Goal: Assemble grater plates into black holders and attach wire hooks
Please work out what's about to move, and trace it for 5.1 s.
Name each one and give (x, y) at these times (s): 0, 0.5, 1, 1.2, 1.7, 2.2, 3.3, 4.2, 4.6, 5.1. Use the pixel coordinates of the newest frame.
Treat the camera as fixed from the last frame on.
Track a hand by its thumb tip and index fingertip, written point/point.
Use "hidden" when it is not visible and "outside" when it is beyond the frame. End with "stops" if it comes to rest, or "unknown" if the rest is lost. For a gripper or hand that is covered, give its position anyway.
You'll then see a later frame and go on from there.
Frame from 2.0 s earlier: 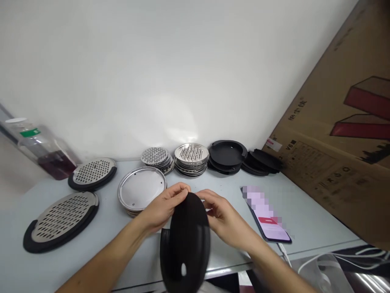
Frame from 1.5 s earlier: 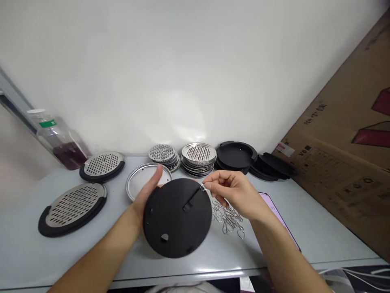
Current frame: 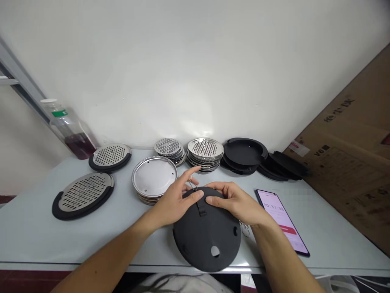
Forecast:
black round plastic holder: (207, 230) (213, 223) (206, 222) (206, 221) (207, 221) (204, 232) (279, 161) stops
small wire hook: (194, 186) (195, 187) (195, 187) (195, 186) (197, 185) (203, 188) (202, 192) (199, 189) (199, 186) (194, 189)
left hand: (201, 191)/(200, 170) (191, 188)/(200, 185) (191, 188)/(192, 195) (191, 187)/(192, 192) (194, 183)/(196, 186) (198, 183)/(200, 186) (202, 195)/(209, 191) (199, 188)/(200, 189) (194, 186)/(196, 184) (193, 183)/(194, 185)
right hand: (208, 197)/(201, 193) (210, 191)/(205, 183) (206, 194)/(203, 185) (205, 194)/(202, 184) (207, 193)/(203, 184) (200, 202)/(201, 200) (270, 162)/(271, 155) (198, 192)/(195, 179) (201, 188)/(204, 186) (197, 194)/(190, 192)

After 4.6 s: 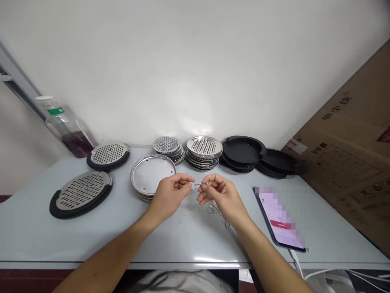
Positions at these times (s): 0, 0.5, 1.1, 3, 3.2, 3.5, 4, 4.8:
black round plastic holder: (81, 197) (81, 197) (81, 197) hidden hidden (187, 223) (187, 234) (193, 223)
perforated steel grater plate: (83, 190) (83, 190) (83, 190) hidden hidden (194, 221) (229, 191) (217, 175)
left hand: (193, 184)/(195, 182) (192, 181)/(193, 183) (196, 191)/(199, 197) unknown
right hand: (201, 185)/(203, 184) (196, 192)/(189, 190) (200, 183)/(192, 181) unknown

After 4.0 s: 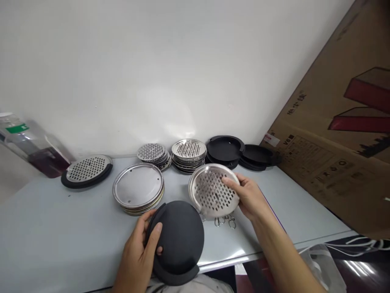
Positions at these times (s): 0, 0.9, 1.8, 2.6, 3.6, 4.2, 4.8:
black round plastic holder: (177, 242) (181, 230) stops
perforated steel grater plate: (214, 191) (199, 178) (203, 173) (177, 161) (188, 145) (182, 148) (182, 148)
round steel base tray: hidden (194, 178) (158, 166) (157, 172) (139, 156) (173, 173) (123, 175)
perforated disc with red patterned back: hidden hidden (195, 173) hidden (141, 157) (174, 178) (187, 155)
left hand: (161, 222)/(156, 211) (196, 183)/(190, 156) (138, 158)/(152, 153) (168, 177)/(167, 162) (140, 165)/(137, 151) (167, 184)/(171, 172) (115, 165)/(117, 157)
right hand: (222, 180)/(220, 176) (198, 164)/(189, 157) (227, 153)/(199, 152) (157, 191)/(174, 137) (198, 142)/(196, 146) (182, 165)/(176, 164) (199, 138)/(178, 146)

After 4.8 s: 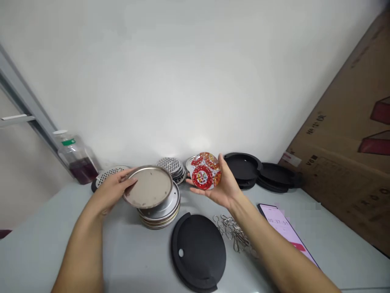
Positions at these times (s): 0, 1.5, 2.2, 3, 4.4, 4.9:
black round plastic holder: (199, 251) (212, 232) (210, 271) (194, 256) (205, 274) (205, 274)
round steel base tray: (147, 186) (157, 195) stops
perforated disc with red patterned back: (204, 171) (167, 164) stops
small wire hook: hidden (242, 225) (219, 231) (209, 219) (214, 210) (206, 212)
right hand: (218, 156)/(196, 162) (230, 240)/(227, 206) (230, 243)/(217, 227) (220, 224)/(208, 212) (215, 212)/(210, 199) (204, 213)/(203, 214)

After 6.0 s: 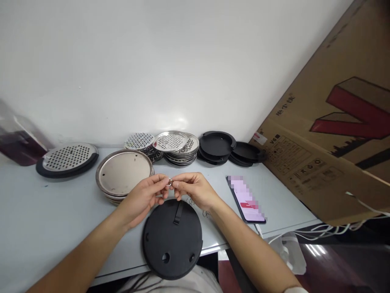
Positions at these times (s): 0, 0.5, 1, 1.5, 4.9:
small wire hook: (171, 183) (171, 184) (173, 176) (197, 185) hidden
grater plate in black holder: (68, 159) (68, 159) (68, 159) (68, 159) (144, 224)
left hand: (170, 178)/(169, 185) (169, 176)/(168, 187) (171, 183)/(176, 186) (177, 191)/(178, 186) (125, 193)/(126, 182)
right hand: (174, 184)/(170, 180) (175, 184)/(172, 182) (178, 181)/(168, 173) (200, 182)/(198, 184) (197, 180)/(191, 163)

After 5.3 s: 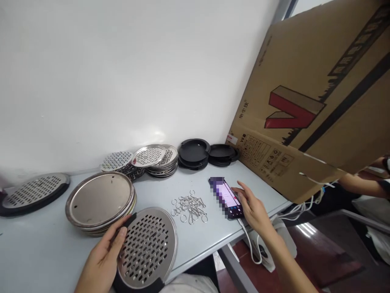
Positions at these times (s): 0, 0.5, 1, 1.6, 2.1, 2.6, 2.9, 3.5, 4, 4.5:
left hand: (126, 225)/(128, 215) (133, 227)/(130, 218) (133, 227)/(130, 220) (132, 228)/(129, 215) (137, 227)/(131, 216) stops
right hand: (240, 194)/(237, 182) (200, 194)/(195, 184) (159, 221)/(152, 210) (240, 212)/(235, 201) (235, 202)/(231, 185) (238, 203)/(233, 187) (242, 203)/(237, 186) (242, 216)/(237, 202) (245, 217)/(240, 203) (241, 201)/(235, 187)

